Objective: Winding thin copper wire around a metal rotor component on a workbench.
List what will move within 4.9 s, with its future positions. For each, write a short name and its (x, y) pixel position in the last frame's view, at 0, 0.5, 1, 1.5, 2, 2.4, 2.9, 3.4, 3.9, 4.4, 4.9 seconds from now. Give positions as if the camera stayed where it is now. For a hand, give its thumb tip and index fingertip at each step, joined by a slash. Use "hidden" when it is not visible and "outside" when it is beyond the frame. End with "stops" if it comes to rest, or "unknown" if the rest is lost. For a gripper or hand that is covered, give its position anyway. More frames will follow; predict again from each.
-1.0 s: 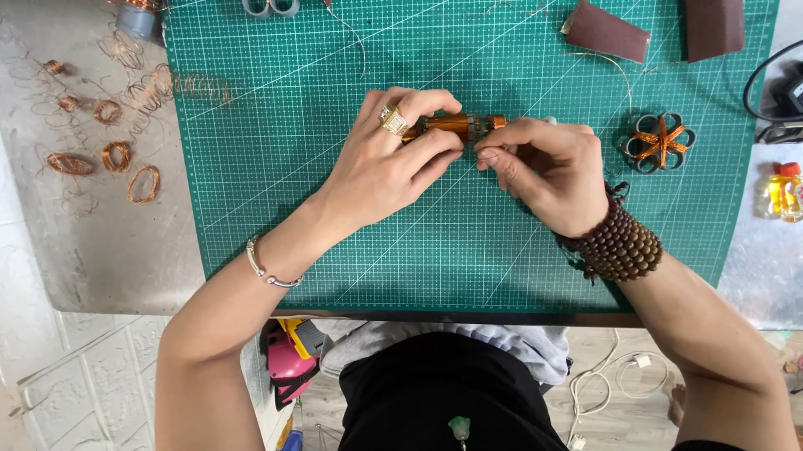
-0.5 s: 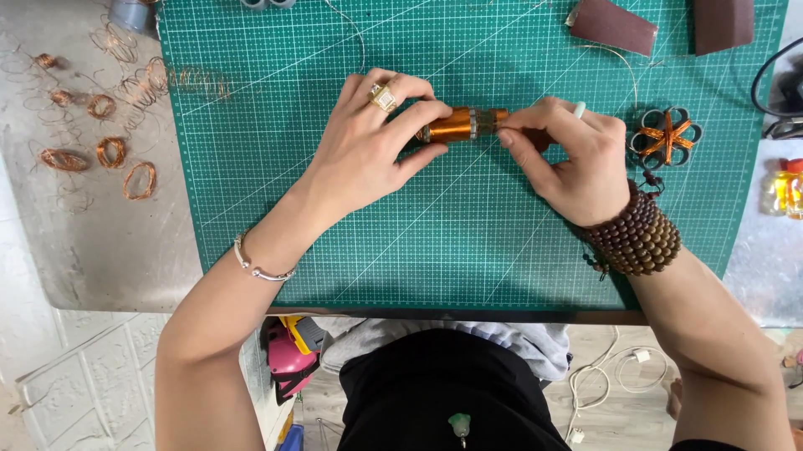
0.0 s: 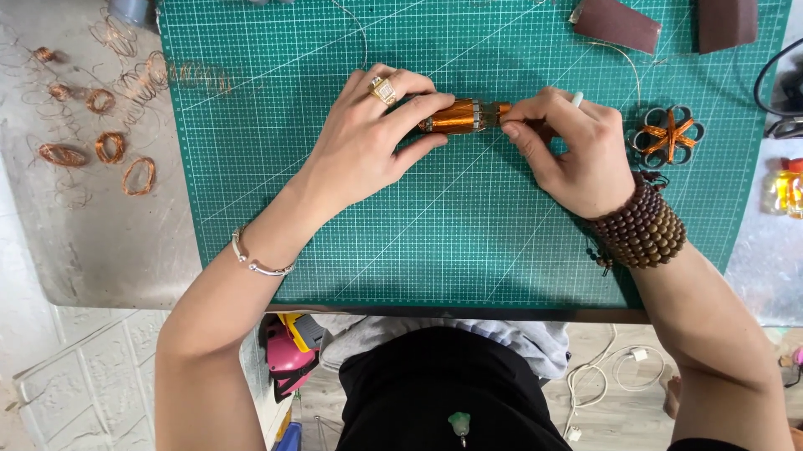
left hand: (445, 137)/(446, 98) (444, 134)/(448, 97) (442, 135)/(445, 98) (444, 132)/(447, 96) (443, 133)/(446, 97) (441, 133)/(444, 100) (441, 135)/(444, 100) (437, 140)/(440, 97) (417, 128)/(407, 127) (411, 129)/(399, 137) (423, 132)/(409, 123)
right hand: (507, 126)/(510, 119) (497, 121)/(506, 117) (490, 126)/(497, 122) (498, 120)/(505, 121) (479, 122)/(485, 117) (508, 112)/(508, 120) (483, 121)/(491, 121) (477, 121)/(485, 133) (456, 144)/(475, 127) (458, 143)/(468, 89) (453, 135)/(470, 101)

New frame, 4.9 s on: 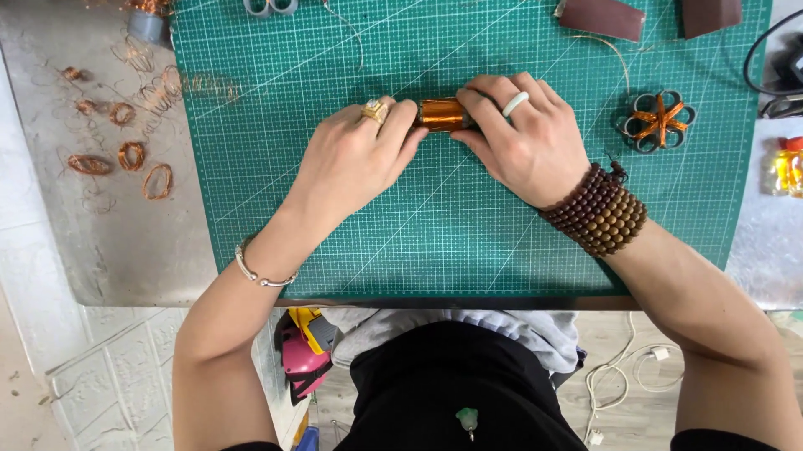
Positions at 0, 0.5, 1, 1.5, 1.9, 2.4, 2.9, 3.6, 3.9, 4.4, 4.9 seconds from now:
copper-wound cylindrical rotor: (440, 114) (438, 120) (444, 114) (439, 120) (443, 122) (449, 126) (449, 143) (452, 158) (453, 162) (450, 173) (454, 171)
left hand: (419, 125)/(405, 117) (409, 128)/(400, 140) (422, 131)/(424, 147) (416, 127)/(407, 148) (387, 111)/(372, 141) (405, 122)/(399, 107) (438, 168)/(437, 123) (450, 191)/(451, 134) (452, 180)/(453, 144) (438, 188)/(452, 156) (451, 173)/(451, 164)
right hand: (447, 125)/(462, 92) (445, 137)/(464, 111) (454, 134)/(474, 111) (452, 143)/(470, 111) (459, 146)/(472, 110) (470, 141)/(477, 110) (476, 150)/(470, 115) (484, 134)/(494, 125) (483, 146)/(489, 137) (464, 168)/(466, 144) (458, 153)/(466, 141)

